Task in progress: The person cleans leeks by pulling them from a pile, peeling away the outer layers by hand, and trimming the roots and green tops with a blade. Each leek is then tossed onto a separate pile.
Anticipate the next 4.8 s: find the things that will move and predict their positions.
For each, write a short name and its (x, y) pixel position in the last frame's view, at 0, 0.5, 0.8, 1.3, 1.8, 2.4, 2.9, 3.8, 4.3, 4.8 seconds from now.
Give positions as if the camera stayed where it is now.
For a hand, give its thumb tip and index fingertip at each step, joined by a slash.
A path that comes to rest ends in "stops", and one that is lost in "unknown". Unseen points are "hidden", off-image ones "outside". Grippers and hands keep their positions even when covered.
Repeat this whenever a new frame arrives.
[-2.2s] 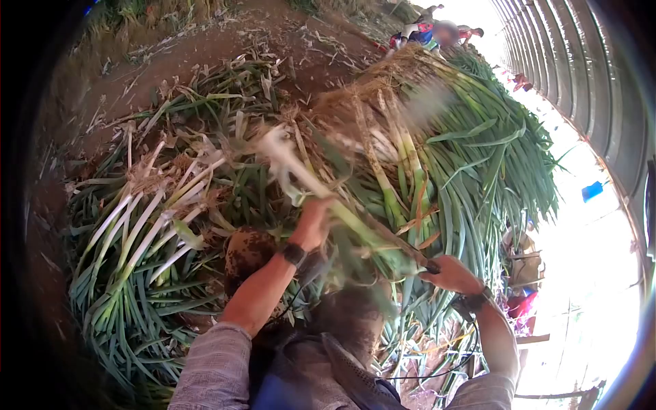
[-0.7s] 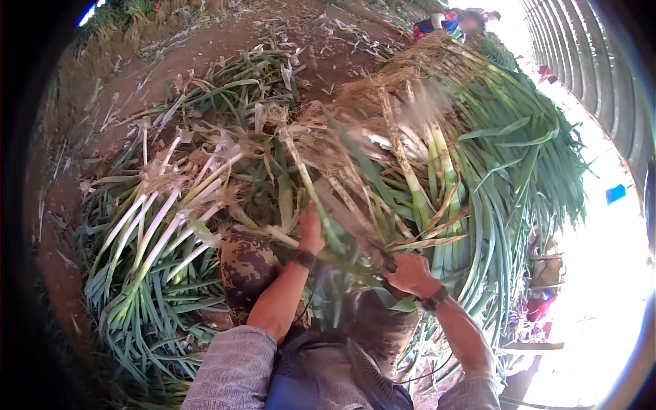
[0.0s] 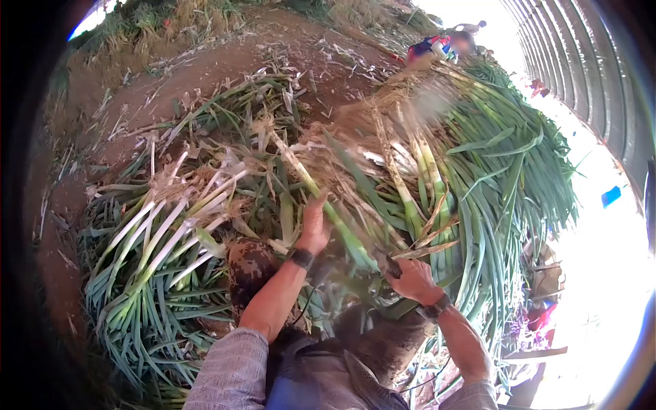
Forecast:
dark-handled knife: (385, 260) (396, 244) (401, 242) (393, 253) (399, 239) (397, 250) (396, 258) (400, 246) (398, 236) (393, 229)
slender leek: (320, 197) (344, 157) (362, 170) (350, 187) (361, 209) (363, 215) (353, 209) (366, 192) (363, 201) (358, 196)
left hand: (322, 189)/(326, 186) (344, 152)/(348, 163) (361, 177)/(362, 184) (353, 189)/(349, 191) (360, 217)/(358, 223) (366, 244)/(359, 253) (348, 211)/(349, 217) (368, 194)/(368, 186) (365, 178)/(366, 183) (355, 169)/(359, 198)
right hand: (387, 270)/(396, 264) (399, 252)/(405, 245) (400, 249)/(403, 237) (395, 264)/(402, 262) (397, 249)/(402, 249) (393, 260)/(397, 255) (396, 267)/(401, 265) (402, 256)/(404, 246) (400, 248)/(405, 242) (396, 242)/(403, 235)

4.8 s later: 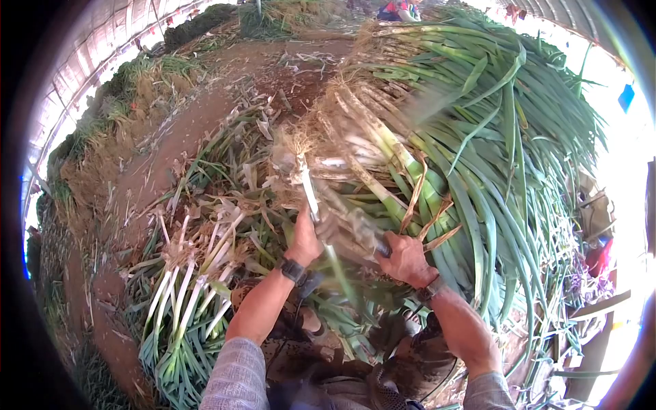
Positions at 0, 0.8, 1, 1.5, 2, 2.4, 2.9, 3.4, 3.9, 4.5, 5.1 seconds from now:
dark-handled knife: (371, 238) (383, 234) (401, 233) (415, 258) (392, 307) (380, 297) (355, 279) (344, 271) (380, 276) (369, 262) (391, 262)
long leek with loose outer layers: (326, 291) (326, 291) (326, 291) (326, 291) (334, 284) (324, 279) (296, 258) (309, 267) (276, 228) (287, 208) (301, 194)
slender leek: (316, 217) (209, 206) (112, 172) hidden hidden hidden hidden hidden hidden hidden hidden
left hand: (302, 190)/(317, 219) (166, 156)/(187, 152) (109, 150)/(124, 154) (248, 228)/(261, 227) (318, 285)/(321, 284) (314, 272)/(316, 270) (312, 264)/(317, 256) (318, 267)/(320, 268) (259, 201)/(265, 197) (280, 185)/(286, 180) (287, 177)/(296, 176)
right hand: (379, 251)/(386, 240) (384, 258)/(390, 248) (397, 254)/(402, 254) (408, 277)/(417, 279) (397, 315)/(408, 311) (380, 305)/(389, 299) (356, 288)/(364, 276) (349, 284)/(358, 268) (384, 288)/(386, 276) (375, 272)/(385, 262) (391, 273)/(400, 265)

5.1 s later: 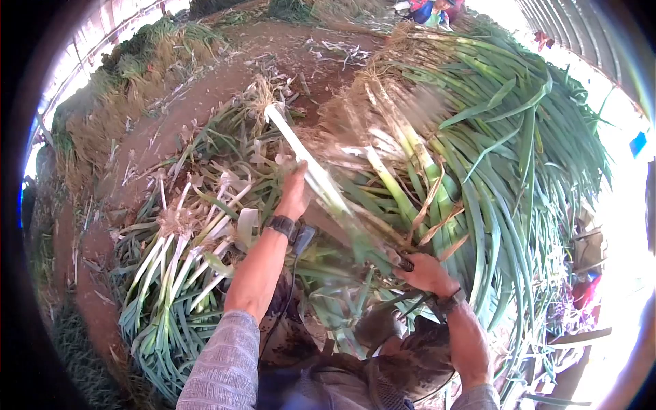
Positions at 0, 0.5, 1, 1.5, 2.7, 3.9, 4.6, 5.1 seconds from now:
dark-handled knife: (396, 258) (399, 272) (401, 263) (390, 257) (370, 236) (417, 236) (462, 257) (451, 299)
long leek with loose outer layers: (318, 177) (322, 186) (321, 188) (322, 181) (323, 207) hidden hidden hidden
thick curved leek: (388, 179) (388, 179) (388, 179) (388, 179) (388, 179) (388, 179) (387, 181) (369, 227)
left hand: (304, 158)/(312, 158) (308, 166)/(312, 170) (314, 181)/(310, 179) (313, 163)/(316, 162) (311, 191)/(331, 192) (211, 183)/(218, 187) (386, 176)/(387, 177) (356, 215)/(366, 215)
right hand: (395, 269)/(403, 262) (401, 283)/(411, 276) (401, 273)/(409, 269) (392, 268)/(400, 263) (370, 247)/(378, 237) (414, 251)/(425, 250) (459, 273)/(472, 273) (453, 309)/(466, 305)

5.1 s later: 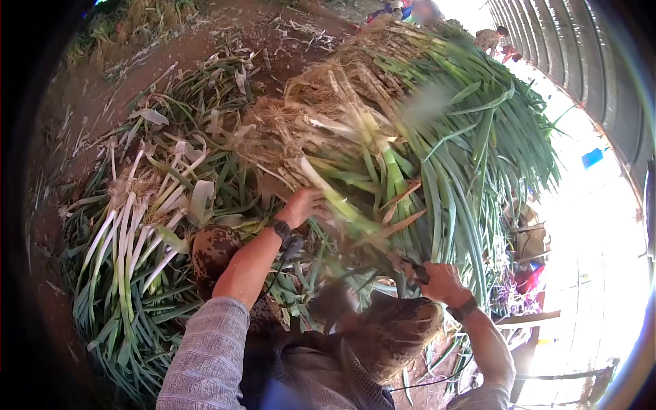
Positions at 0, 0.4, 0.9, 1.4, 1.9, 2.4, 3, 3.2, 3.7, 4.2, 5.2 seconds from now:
dark-handled knife: (412, 266) (396, 241) (351, 194) (372, 212) (367, 234) (371, 234) (351, 200) (352, 200) (336, 189) (335, 192) (365, 226)
thick curved leek: (333, 197) (332, 197) (323, 192) (309, 182) (293, 179) (292, 168) (327, 179) (318, 189) (308, 183) (303, 184) (249, 175)
left hand: (321, 185)/(329, 186) (325, 184)/(326, 184) (320, 185)/(325, 186) (308, 186)/(311, 182) (279, 163)/(271, 158) (259, 125)/(267, 124) (300, 152)/(313, 155) (287, 152)/(303, 161) (282, 144)/(298, 171) (279, 148)/(296, 164) (214, 138)/(229, 140)
right hand: (415, 275)/(426, 273) (402, 252)/(410, 249) (351, 202)/(363, 195) (365, 219)/(375, 215) (368, 244)/(375, 238) (372, 242)/(378, 236) (355, 210)/(365, 210) (356, 208)/(366, 208) (341, 201)/(349, 194) (339, 204)/(349, 197) (370, 239)/(374, 230)

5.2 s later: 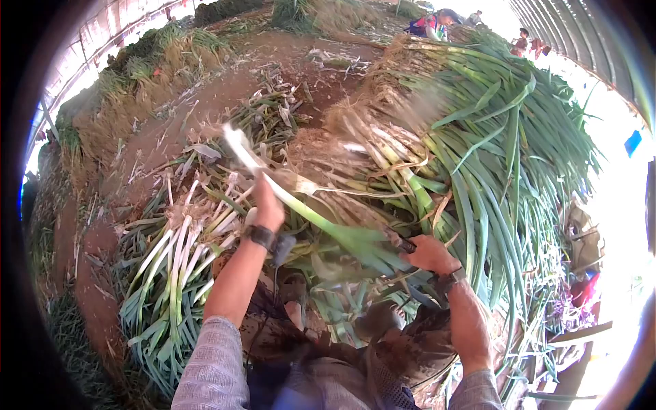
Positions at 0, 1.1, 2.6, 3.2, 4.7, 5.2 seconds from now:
dark-handled knife: (399, 242) (425, 270) (403, 245) (394, 241) (416, 253) (418, 269)
thick curved leek: (287, 198) (126, 219) hidden hidden hidden hidden
small bunch of thin leeks: (346, 205) (346, 205) (359, 227) (354, 222) (329, 217) (331, 215)
left hand: (256, 168)/(270, 169) (133, 166)/(130, 158) (341, 204)/(340, 199) (345, 207)/(346, 204) (337, 203)/(337, 203) (334, 197)/(333, 194)
right hand: (402, 253)/(409, 245) (430, 280)/(441, 274) (402, 255)/(409, 249) (395, 251)/(404, 242) (421, 265)/(428, 260) (421, 279)/(428, 274)

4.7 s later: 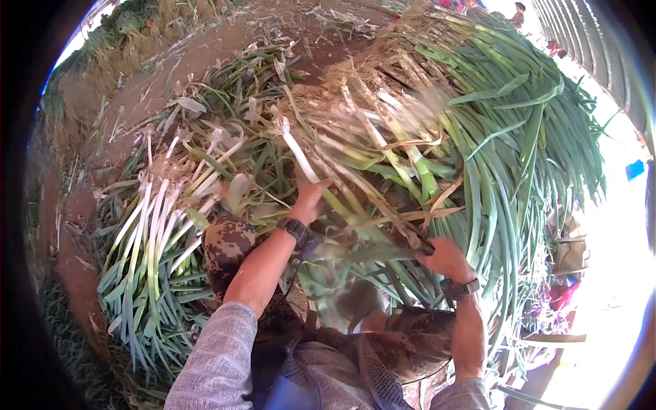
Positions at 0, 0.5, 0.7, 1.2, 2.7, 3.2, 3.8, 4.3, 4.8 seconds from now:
dark-handled knife: (414, 240) (415, 257) (404, 252) (380, 221) (413, 265) (386, 228) (366, 203) (401, 239) (395, 264)
left hand: (332, 174)/(332, 173) (329, 166)/(329, 162) (326, 168)/(327, 166) (315, 167)/(321, 166) (327, 171)/(325, 169) (323, 172)/(322, 171) (321, 173)/(323, 171) (318, 152)/(319, 151) (317, 160)/(316, 159)
right hand: (419, 254)/(426, 249) (417, 269)/(424, 264) (409, 260)/(417, 257) (384, 230)/(391, 224) (416, 272)/(425, 270) (389, 234)/(397, 233) (366, 212)/(375, 208) (400, 245)/(405, 234) (404, 271)/(407, 261)

